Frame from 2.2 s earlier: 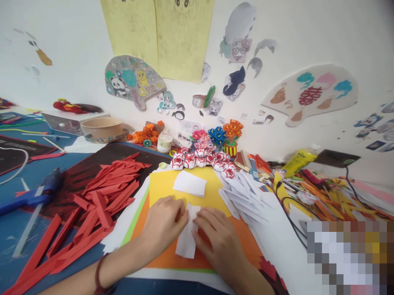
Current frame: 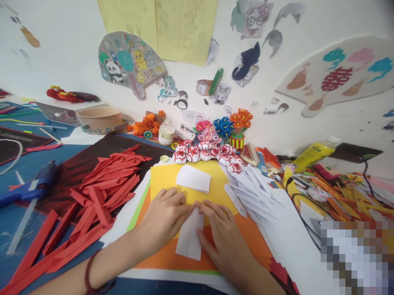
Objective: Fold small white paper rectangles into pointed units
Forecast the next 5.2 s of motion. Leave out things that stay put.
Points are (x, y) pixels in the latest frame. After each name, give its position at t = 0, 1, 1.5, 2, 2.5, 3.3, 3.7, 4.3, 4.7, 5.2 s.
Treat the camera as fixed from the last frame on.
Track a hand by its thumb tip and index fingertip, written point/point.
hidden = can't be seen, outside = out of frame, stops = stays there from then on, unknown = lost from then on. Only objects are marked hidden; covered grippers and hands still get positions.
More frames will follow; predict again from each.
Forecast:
small white paper rectangle: (190, 235) (190, 235) (190, 234) (190, 233) (192, 232) (196, 235) (196, 235) (194, 235) (196, 236) (210, 233)
left hand: (192, 210)/(195, 212) (191, 208)/(192, 214) (191, 209)/(191, 214) (186, 213)/(188, 213) (190, 215)/(194, 210) (191, 217)/(195, 214) (190, 217)/(195, 211) (189, 217)/(194, 215) (191, 215)/(196, 213) (209, 206)/(204, 217)
right hand: (204, 227)/(196, 206) (203, 228)/(195, 212) (203, 227)/(197, 206) (203, 228)/(195, 205) (203, 224)/(202, 202) (210, 210)/(205, 204) (211, 220)/(198, 216) (206, 223)/(199, 208) (208, 214)/(202, 202) (222, 211)/(217, 201)

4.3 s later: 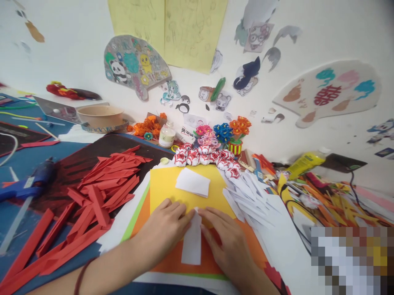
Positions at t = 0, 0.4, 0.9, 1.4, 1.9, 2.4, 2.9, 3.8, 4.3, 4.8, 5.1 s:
small white paper rectangle: (193, 238) (195, 239) (211, 236) (214, 235) (210, 239) (210, 241) (210, 247) (213, 254) (214, 248) stops
left hand: (188, 220)/(193, 218) (190, 219)/(195, 216) (210, 210)/(204, 220) (208, 207)/(205, 212) (206, 213)/(202, 216) (205, 213)/(199, 217) (206, 215)/(199, 224) (206, 211)/(199, 221) stops
right hand: (206, 226)/(198, 211) (207, 218)/(202, 206) (222, 214)/(218, 205) (215, 214)/(212, 220) (212, 218)/(208, 223) (211, 218)/(209, 225) (206, 223)/(211, 236) (206, 227)/(208, 234) (207, 226)/(208, 232) (210, 223)/(212, 230) (209, 223)/(210, 228)

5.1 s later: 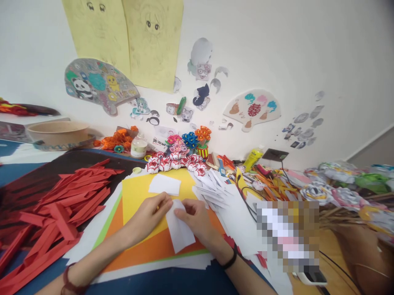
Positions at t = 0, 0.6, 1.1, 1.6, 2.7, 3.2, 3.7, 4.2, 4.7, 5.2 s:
small white paper rectangle: (180, 227) (182, 230) (180, 182) (186, 193) (188, 195) (189, 197) (187, 199) (190, 195) (188, 200) (186, 204)
left hand: (174, 200)/(168, 211) (175, 205)/(171, 210) (169, 191)/(163, 194) (180, 208)/(178, 206) (175, 202)/(174, 212) (175, 204)/(172, 217) (174, 203)/(171, 216) (177, 206)/(171, 218) (180, 212)/(173, 223) (175, 201)/(172, 211)
right hand: (175, 210)/(177, 215) (174, 215)/(176, 219) (181, 200)/(181, 190) (179, 206)/(180, 210) (175, 209)/(174, 209) (178, 206)/(177, 209) (178, 211)/(175, 208) (179, 207)/(180, 210) (190, 192)/(187, 194) (187, 195)/(184, 199)

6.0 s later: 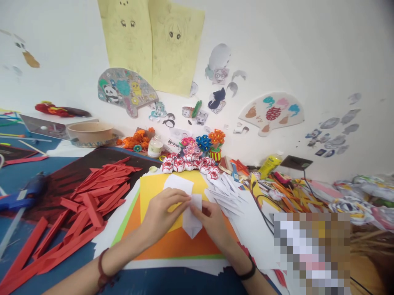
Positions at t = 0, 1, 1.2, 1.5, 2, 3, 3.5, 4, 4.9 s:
small white paper rectangle: (193, 216) (194, 219) (194, 220) (194, 222) (193, 220) (197, 215) (195, 191) (195, 192) (197, 195)
left hand: (188, 202)/(191, 203) (190, 203)/(188, 206) (190, 203)/(187, 207) (189, 202)/(188, 207) (187, 201)/(183, 210) (189, 204)/(185, 210) (190, 198)/(188, 201) (192, 201)/(188, 209) (188, 204)/(191, 200)
right hand: (192, 205)/(191, 213) (188, 210)/(190, 218) (188, 208)/(190, 219) (189, 210)/(191, 220) (188, 209)/(191, 220) (191, 207)/(195, 216) (191, 203)/(189, 201) (196, 200)/(194, 209) (192, 206)/(192, 215)

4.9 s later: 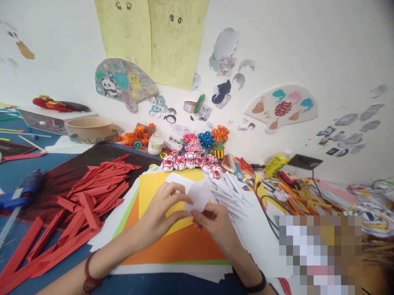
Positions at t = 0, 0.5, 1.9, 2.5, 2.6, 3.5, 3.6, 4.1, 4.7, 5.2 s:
small white paper rectangle: (198, 198) (200, 197) (199, 201) (201, 198) (201, 200) (182, 219) stops
left hand: (188, 209)/(192, 204) (190, 204)/(184, 212) (188, 203)/(186, 218) (190, 209)/(182, 220) (189, 209)/(181, 219) (177, 212)/(175, 212) (176, 213)/(175, 211) (177, 209)/(176, 211) (171, 207)/(179, 212) (175, 217)/(173, 221)
right hand: (192, 210)/(192, 219) (189, 212)/(186, 213) (192, 211)/(190, 220) (194, 210)/(193, 220) (193, 209)/(193, 220) (192, 213)/(195, 217) (192, 215)/(195, 219) (192, 213)/(191, 212) (193, 212)/(189, 218) (192, 214)/(186, 217)

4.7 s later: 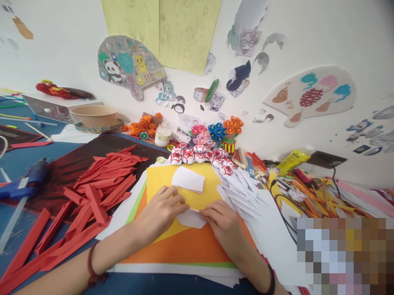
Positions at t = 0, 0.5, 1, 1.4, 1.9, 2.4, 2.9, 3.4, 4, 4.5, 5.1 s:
small white paper rectangle: (191, 219) (193, 219) (194, 219) (194, 220) (192, 218) (191, 224) (193, 230) (205, 204) (189, 221) stops
left hand: (181, 205)/(189, 210) (186, 215)/(182, 219) (186, 218)/(182, 223) (184, 216)/(179, 222) (184, 206)/(184, 208) (193, 213)/(192, 215) (190, 211)/(188, 214) (200, 216)/(196, 215) (183, 211)/(178, 217) (181, 213)/(181, 213) (182, 210)/(181, 220)
right hand: (205, 211)/(200, 217) (204, 214)/(197, 216) (204, 215)/(198, 217) (211, 215)/(199, 217) (210, 218)/(197, 216) (198, 217)/(197, 223) (196, 223)/(198, 232) (210, 205)/(211, 211) (202, 215)/(204, 221) (203, 217)/(205, 222) (204, 217)/(202, 222)

